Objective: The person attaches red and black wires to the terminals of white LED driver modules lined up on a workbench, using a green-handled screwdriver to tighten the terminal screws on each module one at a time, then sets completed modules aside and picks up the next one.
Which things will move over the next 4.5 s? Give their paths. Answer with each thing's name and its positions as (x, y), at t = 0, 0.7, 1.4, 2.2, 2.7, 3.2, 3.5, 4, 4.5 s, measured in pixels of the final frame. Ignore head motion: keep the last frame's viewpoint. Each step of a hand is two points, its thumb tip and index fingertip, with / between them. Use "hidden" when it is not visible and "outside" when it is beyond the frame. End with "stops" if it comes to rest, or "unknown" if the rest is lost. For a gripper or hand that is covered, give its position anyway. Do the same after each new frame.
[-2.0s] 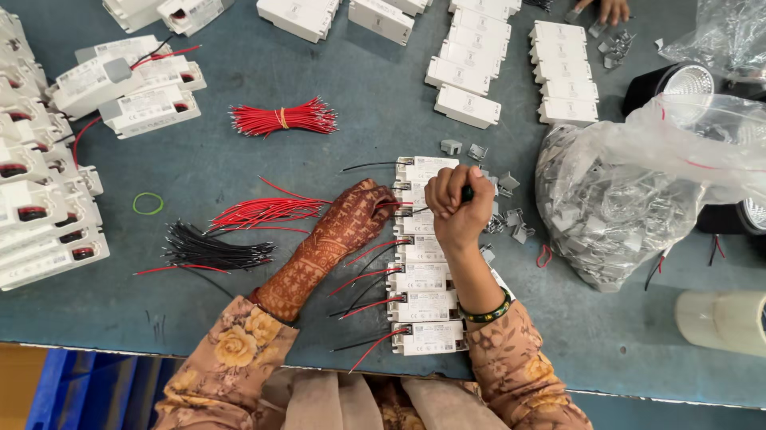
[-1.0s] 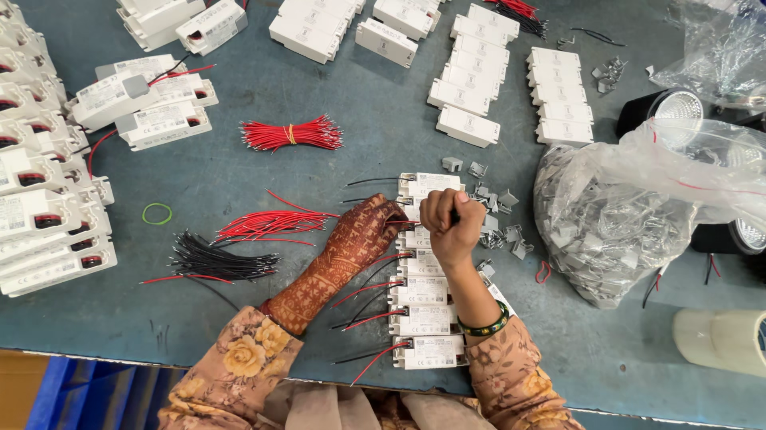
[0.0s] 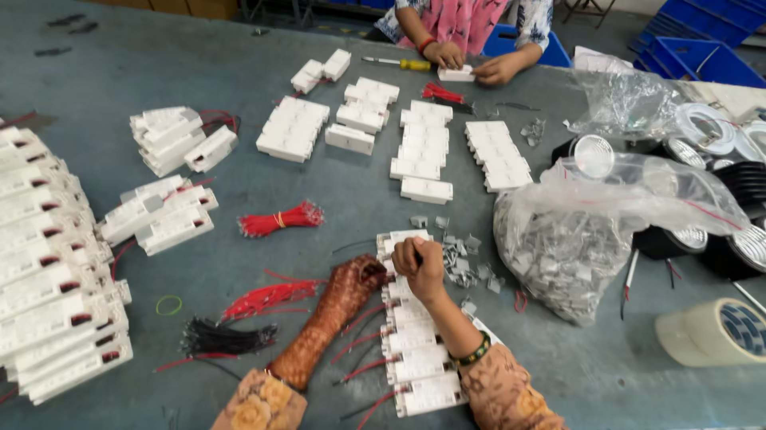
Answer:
green-handled screwdriver: (415, 258) (429, 260) (427, 230) (421, 238) (417, 240) (434, 223) (435, 221) (422, 202) (418, 211)
short red wire: (379, 277) (377, 279) (368, 260) (371, 260) (364, 260) (356, 261) stops
short red wire: hidden hidden hidden hidden hidden hidden (313, 276) (371, 224) (371, 240)
left hand: (381, 275)/(381, 267) (390, 282)/(389, 267) (394, 254)/(386, 246) (386, 266)/(383, 256) (390, 267)/(386, 259) (319, 266)/(317, 249) (305, 281)/(304, 267) (378, 222)/(369, 214) (372, 239)/(374, 234)
right hand: (420, 237)/(419, 268) (434, 236)/(432, 267) (438, 200)/(433, 230) (425, 216)/(423, 243) (423, 219)/(420, 248) (446, 195)/(441, 223) (447, 193)/(441, 222) (427, 176)/(424, 205) (422, 188)/(420, 216)

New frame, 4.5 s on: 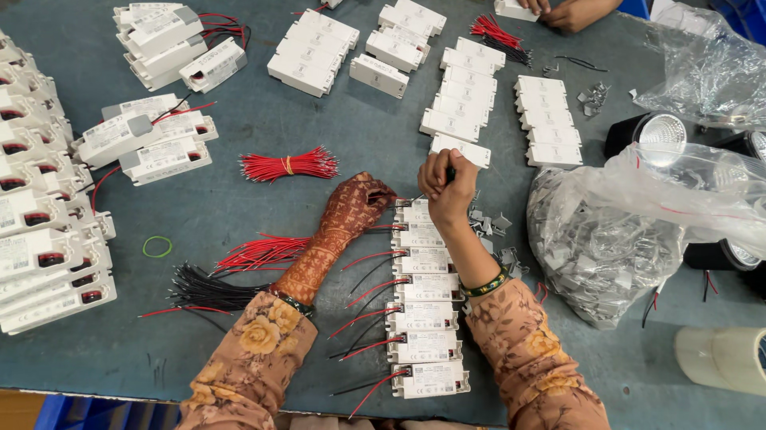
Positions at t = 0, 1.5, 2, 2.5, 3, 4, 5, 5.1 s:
green-handled screwdriver: (446, 176) (463, 174) (561, 337) (569, 319) stops
short red wire: (385, 197) (394, 205) (398, 208) (403, 211) stops
small grey terminal cover: hidden hidden hidden hidden hidden (490, 272) (443, 357) (460, 351)
handful of grey terminal covers: hidden hidden (466, 225) (464, 217) (443, 217) (391, 270) hidden hidden
left hand: (388, 197)/(390, 191) (394, 200)/(394, 186) (434, 226)/(441, 184) (449, 248)/(472, 222) (459, 233)/(450, 204) (384, 260)/(396, 251) (385, 369)/(390, 340) (384, 365)/(391, 337)
right hand: (456, 149)/(446, 181) (476, 165)/(457, 151) (530, 324)/(542, 306) (537, 330)/(572, 301) (482, 323)/(503, 305) (486, 285)/(495, 272) (433, 371)/(441, 346) (452, 363)/(464, 341)

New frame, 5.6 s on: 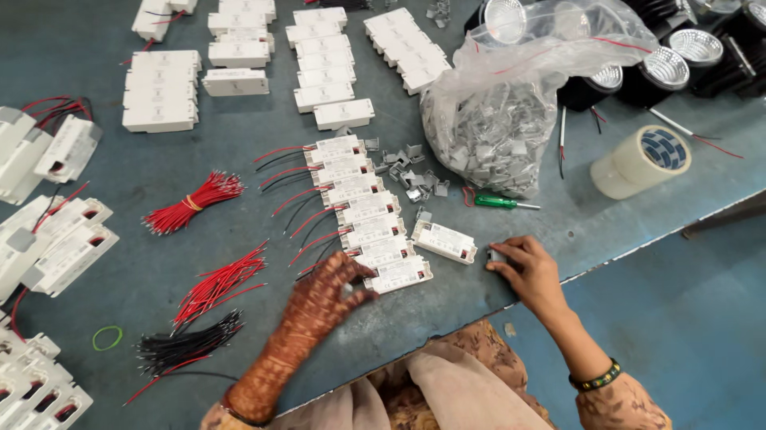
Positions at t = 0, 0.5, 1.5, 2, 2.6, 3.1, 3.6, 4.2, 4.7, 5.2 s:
white LED driver module: (399, 276) (399, 276) (398, 280) (398, 277) (413, 286) (424, 286) (411, 267) (128, 242) (84, 285) (84, 285)
small grey terminal cover: (496, 254) (455, 258) (386, 275) (377, 274) (386, 294) hidden hidden (84, 263) (45, 305) (45, 305)
handful of grey terminal covers: (347, 289) hidden hidden hidden hidden hidden hidden hidden (299, 251) (364, 273)
left hand: (373, 295)/(369, 274) (366, 281)/(361, 270) (376, 286)/(370, 274) (371, 295)/(367, 282) (404, 315)/(385, 287) (416, 313)/(396, 296) (408, 281)/(391, 275) (105, 243)/(80, 252) (276, 232)/(295, 217) (341, 263)/(351, 245)
right hand: (489, 267)/(492, 244) (461, 272)/(456, 246) (392, 289)/(386, 271) (382, 293)/(378, 271) (393, 308)/(392, 282) (402, 305)/(406, 282) (404, 282)/(400, 260) (424, 268)/(423, 248) (421, 277)/(418, 261) (376, 289)/(369, 261)

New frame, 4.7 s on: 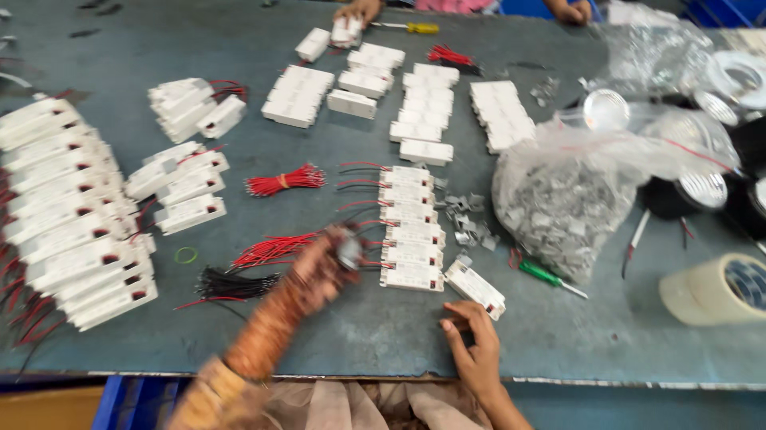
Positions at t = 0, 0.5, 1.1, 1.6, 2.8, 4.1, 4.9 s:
white LED driver module: (412, 277) (412, 277) (412, 277) (411, 276) (415, 299) (415, 298) (423, 327)
small grey terminal cover: hidden (401, 287) (408, 318) (448, 292) (395, 299) (389, 304) (383, 292)
handful of grey terminal covers: (348, 252) (396, 296) (390, 320) hidden hidden hidden hidden
left hand: (336, 230)/(356, 225) (379, 280)/(393, 267) (407, 315)/(410, 313) (416, 288)/(417, 272) (386, 316)/(382, 294) (393, 328)/(384, 301) (393, 347)/(385, 321)
right hand: (446, 322)/(448, 305) (400, 312)/(403, 283) (414, 332)/(414, 311) (460, 296)/(459, 282) (404, 307)/(395, 285) (394, 319)/(398, 305) (389, 344)/(395, 320)

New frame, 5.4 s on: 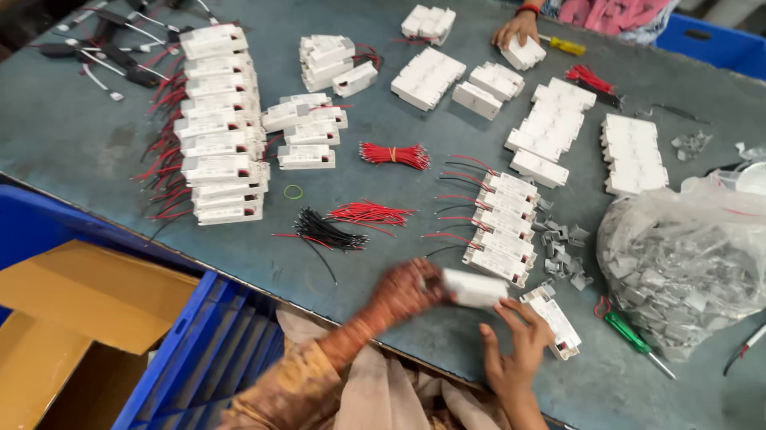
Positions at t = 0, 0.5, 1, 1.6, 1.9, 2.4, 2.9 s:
white LED driver module: (473, 289) (244, 111) (220, 138) stops
white LED driver module: (496, 264) (496, 264) (492, 260) (501, 266) (501, 263) (499, 279) (488, 290)
white LED driver module: (503, 245) (503, 245) (498, 239) (509, 249) (511, 247) (507, 260) (497, 269)
small grey terminal cover: (449, 283) hidden hidden hidden hidden hidden (187, 148)
handful of grey terminal covers: hidden hidden (424, 312) (469, 293) (467, 297) (460, 296) (430, 304)
left hand: (448, 291)/(435, 275) (319, 99)/(290, 79) (456, 317)/(456, 311) (471, 295)/(470, 281) (490, 303)/(487, 287) (482, 303)/(490, 296) (461, 309)/(459, 296)
right hand: (483, 325)/(498, 306) (506, 322)/(517, 307) (497, 275)/(512, 243) (488, 253)/(491, 227) (492, 253)/(493, 233) (504, 301)/(499, 287) (490, 307)/(492, 283)

